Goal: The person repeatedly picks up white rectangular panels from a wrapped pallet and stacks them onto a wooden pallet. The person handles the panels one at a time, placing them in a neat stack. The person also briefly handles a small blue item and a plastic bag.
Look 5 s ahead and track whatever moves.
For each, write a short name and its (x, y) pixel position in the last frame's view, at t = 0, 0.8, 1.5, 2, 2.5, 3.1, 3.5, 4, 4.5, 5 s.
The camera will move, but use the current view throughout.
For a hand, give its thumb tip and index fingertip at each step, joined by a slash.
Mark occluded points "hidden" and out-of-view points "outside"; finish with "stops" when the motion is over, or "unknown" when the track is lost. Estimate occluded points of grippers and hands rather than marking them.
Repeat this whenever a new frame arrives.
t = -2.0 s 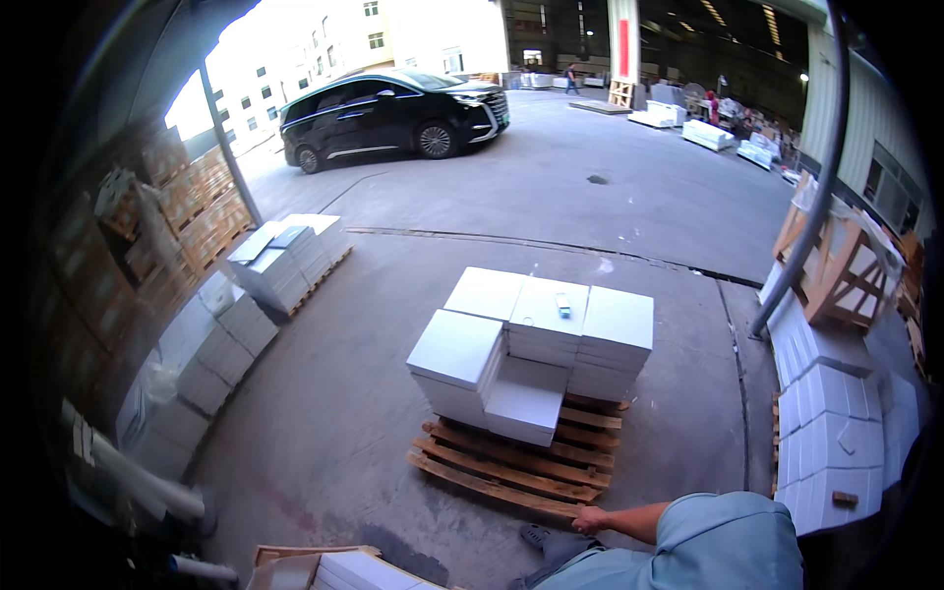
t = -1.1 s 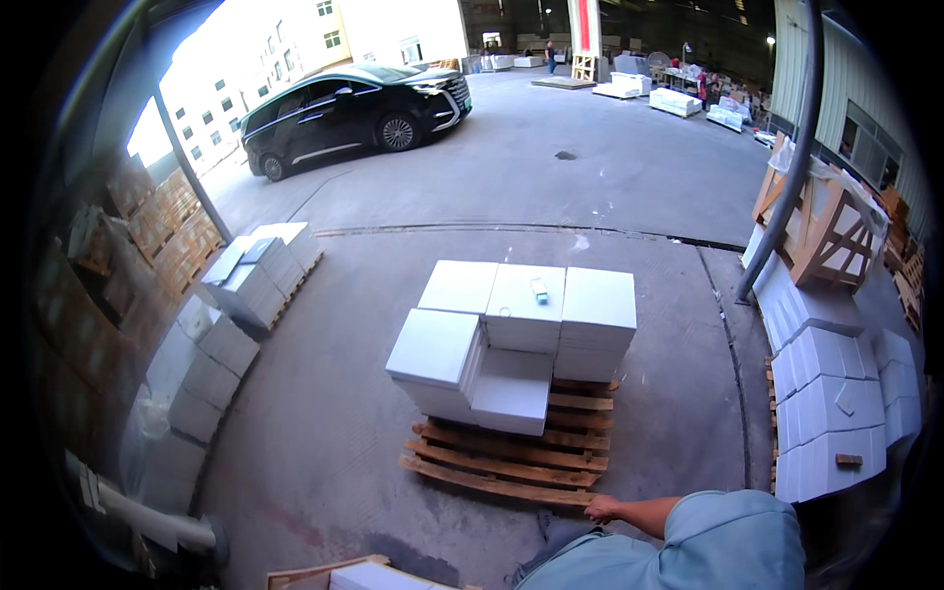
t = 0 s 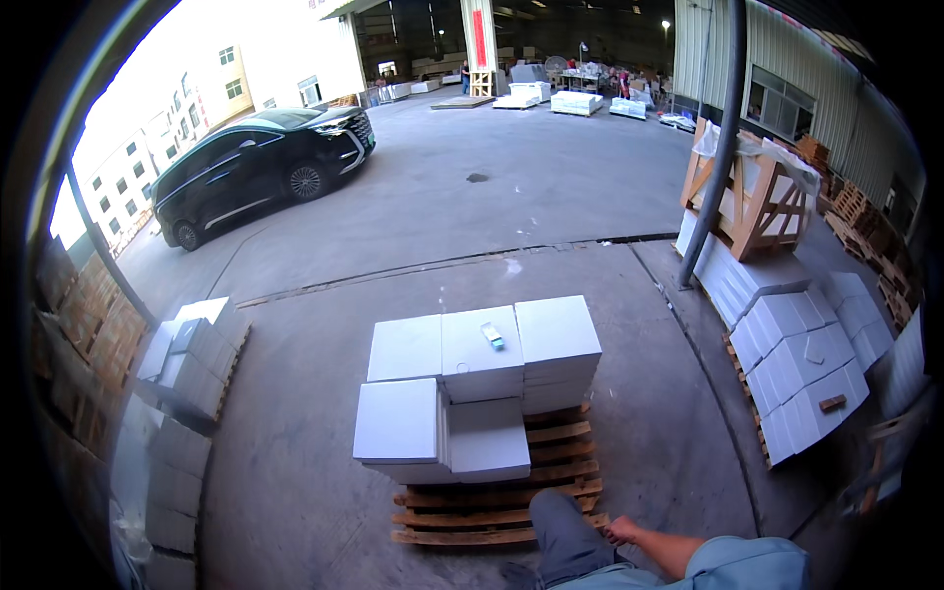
label strip with light blue backing: (493, 336) (493, 336) (488, 352) hidden hidden (486, 584) (511, 589) (508, 575) outside outside
left hand: (480, 558)/(486, 562) outside (544, 589)/outside (482, 546)/(512, 540) (475, 560)/(493, 560) outside/(496, 585) outside outside outside outside
right hand: (602, 527)/(602, 534) (519, 366)/(529, 369) (494, 364)/(502, 361) (537, 526)/(519, 523) (505, 579)/(470, 563) (494, 581)/(489, 579) (517, 585)/(513, 583) (513, 566)/(514, 570) outside outside

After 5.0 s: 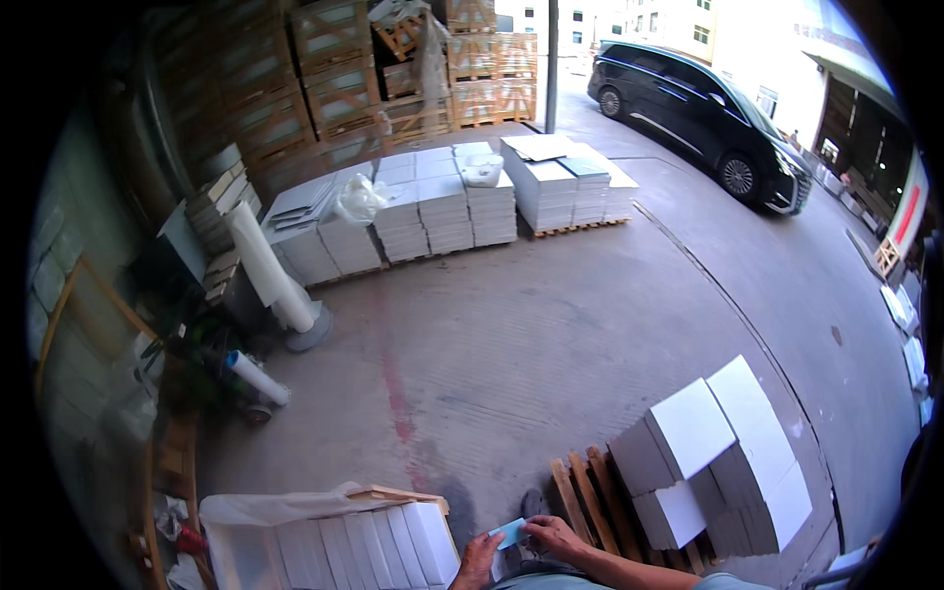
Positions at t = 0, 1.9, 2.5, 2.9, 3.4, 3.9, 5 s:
label strip with light blue backing: (506, 535) (436, 253) (430, 221) (416, 228) (452, 246) (492, 266) (526, 306)
translucent white plastic tub: (481, 170) (481, 170) (481, 170) (481, 170) (483, 162) hidden (402, 283)
left hand: (500, 534)/(503, 533) (421, 254)/(425, 259) (427, 217)/(431, 221) (409, 227)/(411, 230) (421, 276)/(426, 279) (490, 266)/(497, 268) (531, 305)/(533, 305)

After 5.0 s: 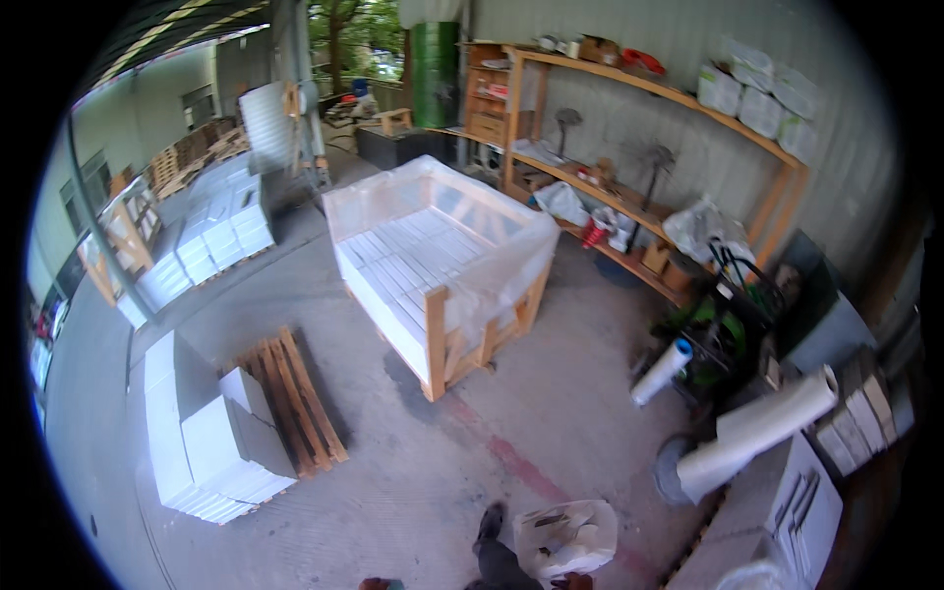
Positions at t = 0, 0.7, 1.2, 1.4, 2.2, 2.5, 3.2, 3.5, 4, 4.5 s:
label strip with light blue backing: (394, 584) (335, 495) (305, 430) (305, 398) (317, 280) (323, 248) (353, 206) (355, 216) (358, 216) (369, 212)
translucent white plastic tub: (565, 537) (388, 379) (372, 314) (385, 295) (436, 263) (430, 254) stops
left hand: (385, 583)/(385, 587) (371, 549)/(375, 555) (296, 428)/(302, 435) (300, 425)/(306, 433) (286, 331)/(289, 337) (316, 246)/(319, 252) (349, 205)/(353, 212) (353, 209)/(355, 218) (358, 214)/(360, 224) (363, 208)/(367, 218)
right hand: (564, 574)/(557, 578) (426, 413)/(424, 423) (387, 353)/(382, 360) (395, 331)/(392, 335) (423, 290)/(419, 294) (388, 262)/(387, 269) (356, 206)/(363, 201) (362, 213)/(367, 215) (362, 212)/(368, 210) (376, 208)/(378, 215)

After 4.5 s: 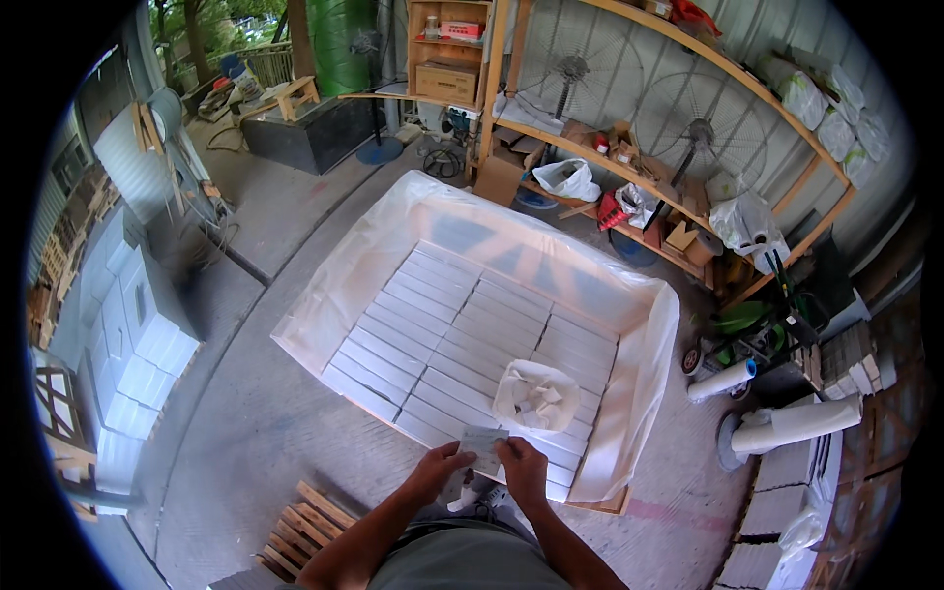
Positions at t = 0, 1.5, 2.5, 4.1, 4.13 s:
label strip with light blue backing: (481, 447) (471, 448) (458, 460) (600, 470) (608, 466)
left hand: (469, 451)/(477, 455) (461, 446)/(468, 447) (455, 442)/(464, 448) (599, 460)/(588, 466) (607, 455)/(596, 461)
right hand: (500, 444)/(501, 444) (493, 453)/(501, 435) (482, 456)/(484, 447) (645, 530)/(639, 529) (642, 530)/(637, 530)

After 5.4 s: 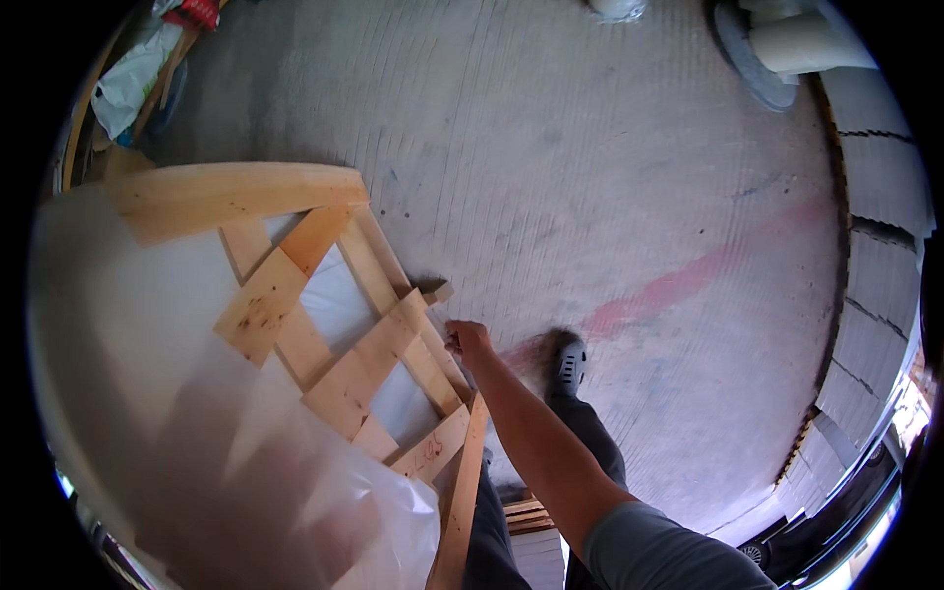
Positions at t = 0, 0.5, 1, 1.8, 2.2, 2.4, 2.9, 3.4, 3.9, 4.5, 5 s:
small white sticker: (445, 330) (423, 313) (417, 303) hidden hidden hidden hidden hidden hidden hidden hidden
left hand: outside outside/(292, 587) outside outside outside outside outside outside outside outside outside
right hand: (449, 321)/(447, 326) (427, 312)/(429, 317) (417, 313)/(421, 305) (556, 457)/(555, 460) (572, 505)/(566, 498) outside outside outside outside outside outside

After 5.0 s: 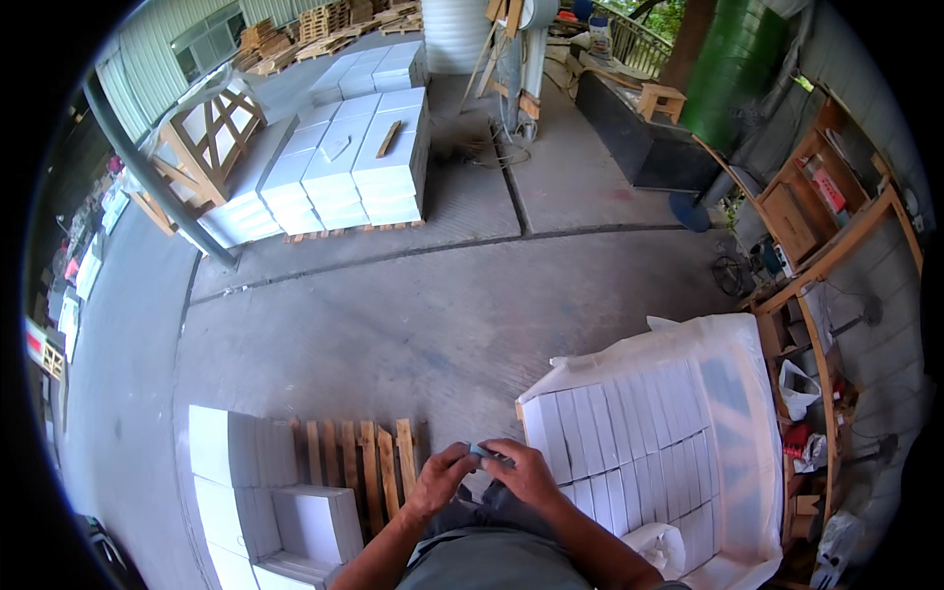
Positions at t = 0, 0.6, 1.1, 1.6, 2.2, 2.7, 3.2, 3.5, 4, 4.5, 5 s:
label strip with light blue backing: (479, 451) (481, 345) (488, 284) (487, 267) (507, 324) (521, 322) (524, 323) (525, 323) (517, 330) hidden hidden
small white sticker: hidden hidden (520, 250) (557, 276) (552, 335) (584, 361) (587, 366) (588, 368) (593, 370) hidden hidden
left hand: (475, 463)/(478, 465) (474, 339)/(474, 340) (473, 274)/(473, 285) (487, 263)/(486, 272) (502, 320)/(502, 327) (514, 316)/(515, 321) (518, 317)/(519, 322) (519, 317)/(521, 323) (511, 324)/(512, 329) (516, 290)/(514, 298) (531, 267)/(525, 274)
right hand: (487, 462)/(486, 446) (492, 332)/(491, 339) (529, 278)/(522, 284) (556, 302)/(551, 305) (553, 359)/(554, 365) (587, 380)/(589, 381) (586, 388)/(589, 389) (576, 393)/(586, 390) (527, 355)/(526, 362) (523, 296)/(521, 294) (493, 346)/(490, 351)

